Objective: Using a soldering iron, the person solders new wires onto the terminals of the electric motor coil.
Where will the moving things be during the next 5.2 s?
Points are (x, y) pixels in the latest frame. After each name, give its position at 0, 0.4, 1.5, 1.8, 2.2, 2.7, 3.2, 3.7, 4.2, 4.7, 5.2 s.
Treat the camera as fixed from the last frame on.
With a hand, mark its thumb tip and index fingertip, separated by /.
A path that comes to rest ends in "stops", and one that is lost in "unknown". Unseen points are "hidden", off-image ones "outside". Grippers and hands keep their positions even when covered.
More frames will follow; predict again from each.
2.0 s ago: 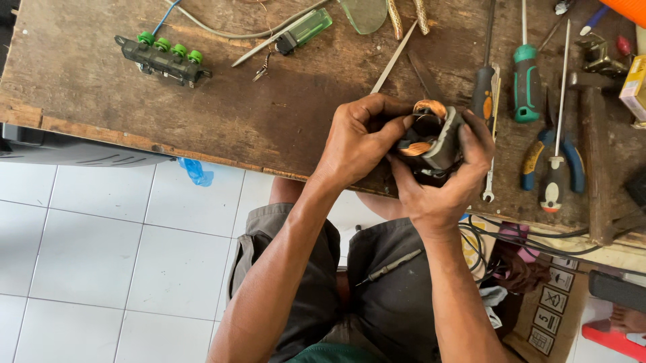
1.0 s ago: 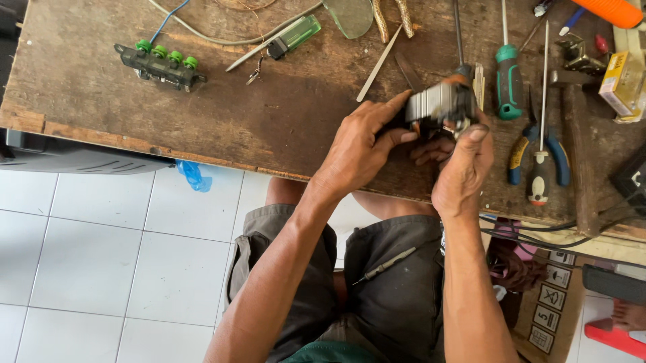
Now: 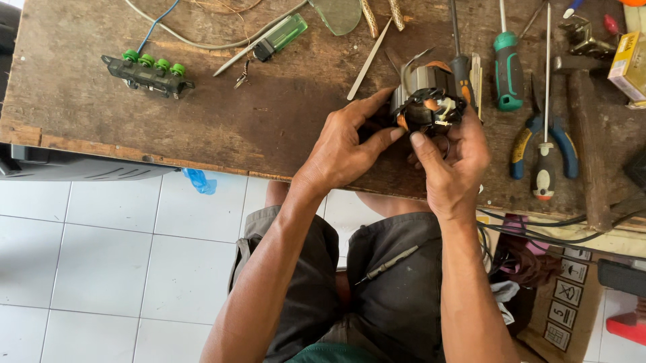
electric motor stator with copper coils: (429, 100) (426, 99) (420, 99) (416, 101) (410, 105) (425, 97) (429, 94) (430, 93) (430, 99) stops
left hand: (403, 134)/(396, 88) (396, 130)/(394, 85) (389, 125)/(396, 82) (388, 129)/(396, 83) (390, 125)/(399, 81) (391, 123)/(399, 89) (404, 114)/(396, 89) (406, 116)/(399, 91) (407, 117)/(399, 93) (408, 120)/(400, 95) (403, 129)/(396, 89)
right hand: (414, 132)/(440, 98) (411, 133)/(452, 98) (412, 131)/(455, 95) (414, 129)/(454, 92) (411, 131)/(449, 95) (423, 128)/(454, 93) (412, 129)/(469, 88) (415, 125)/(473, 92) (415, 128)/(477, 84) (418, 127)/(475, 88) (405, 137)/(473, 101)

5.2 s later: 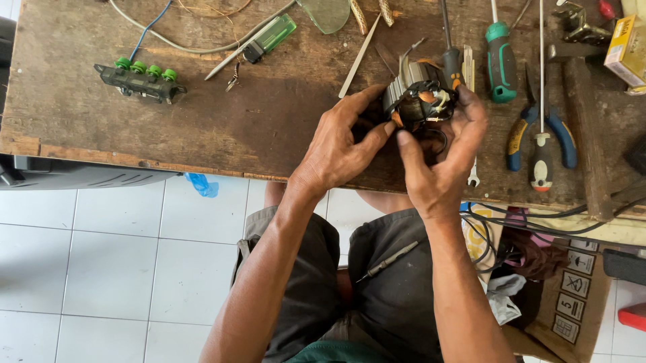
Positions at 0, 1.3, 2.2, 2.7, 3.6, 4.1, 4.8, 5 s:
electric motor stator with copper coils: (419, 96) (422, 93) (426, 93) (417, 115) (411, 124) (413, 131) stops
left hand: (393, 126)/(385, 86) (397, 121)/(389, 96) (405, 118)/(395, 94) (387, 123)/(399, 70) (425, 161)/(407, 86) (428, 168)/(417, 87) (426, 170)/(420, 92) (425, 170)/(421, 92)
right hand: (395, 134)/(460, 95) (415, 117)/(460, 79) (421, 113)/(466, 77) (404, 146)/(455, 115) (398, 165)/(448, 96) (423, 170)/(442, 116) (428, 163)/(439, 114) (429, 162)/(435, 116)

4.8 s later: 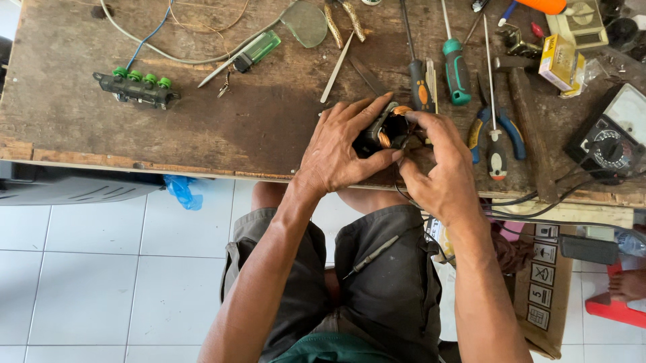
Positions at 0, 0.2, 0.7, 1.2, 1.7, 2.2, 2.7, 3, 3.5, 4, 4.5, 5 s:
right hand: (401, 154)/(406, 111) (402, 153)/(404, 112) (405, 151)/(403, 110) (407, 140)/(397, 112) (411, 140)/(396, 113) (421, 140)/(412, 113) (414, 126)/(406, 112) (408, 122)/(409, 114) (409, 132)/(396, 119) (412, 140)/(395, 124) (410, 143)/(396, 121) (415, 143)/(387, 121)

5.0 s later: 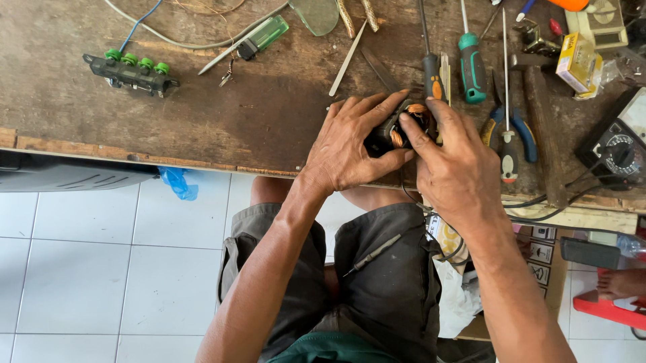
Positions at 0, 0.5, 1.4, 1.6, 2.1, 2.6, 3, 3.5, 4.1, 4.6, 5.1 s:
right hand: (429, 144)/(401, 119) (430, 147)/(410, 122) (421, 135)/(429, 118) (423, 128)/(428, 118) (420, 127)/(419, 112) (424, 126)/(423, 108) (426, 133)/(433, 112) (424, 131)/(429, 113) (423, 130)/(430, 114) (425, 131)/(427, 114) (417, 147)/(421, 136)

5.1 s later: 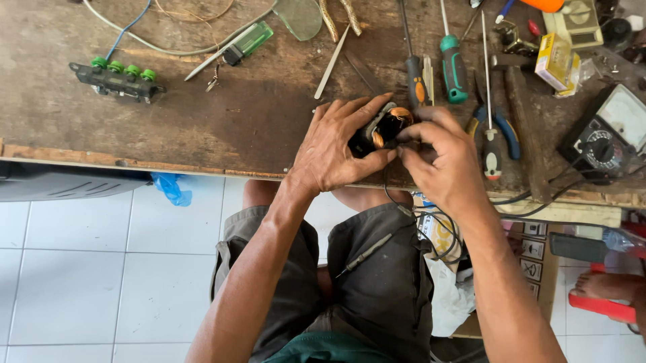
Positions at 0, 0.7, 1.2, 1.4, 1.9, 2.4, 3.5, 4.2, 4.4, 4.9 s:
left hand: (392, 160)/(388, 94) (388, 155)/(384, 99) (388, 148)/(382, 98) (387, 147)/(381, 99) (390, 155)/(386, 101) (387, 153)/(383, 99) (387, 159)/(385, 102) (382, 134)/(371, 96) (380, 132)/(369, 94) (383, 138)/(374, 98)
right hand: (399, 144)/(403, 133) (419, 135)/(415, 120) (423, 135)/(416, 123) (420, 133)/(412, 117) (412, 120)/(408, 115) (411, 121)/(407, 114) (415, 141)/(418, 121) (419, 127)/(417, 127) (435, 119)/(436, 114) (399, 131)/(416, 120)

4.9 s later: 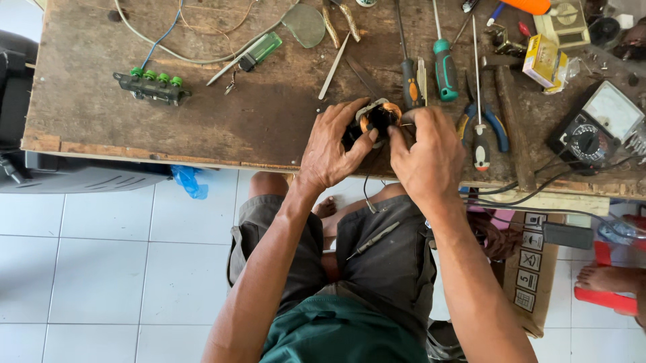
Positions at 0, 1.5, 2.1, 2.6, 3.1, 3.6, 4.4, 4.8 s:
right hand: (391, 128)/(405, 119) (401, 130)/(399, 130) (402, 131)/(409, 123) (408, 126)/(406, 124) (406, 126)/(405, 122) (407, 127)/(407, 120) (401, 122)/(405, 114) (404, 121)/(406, 113)

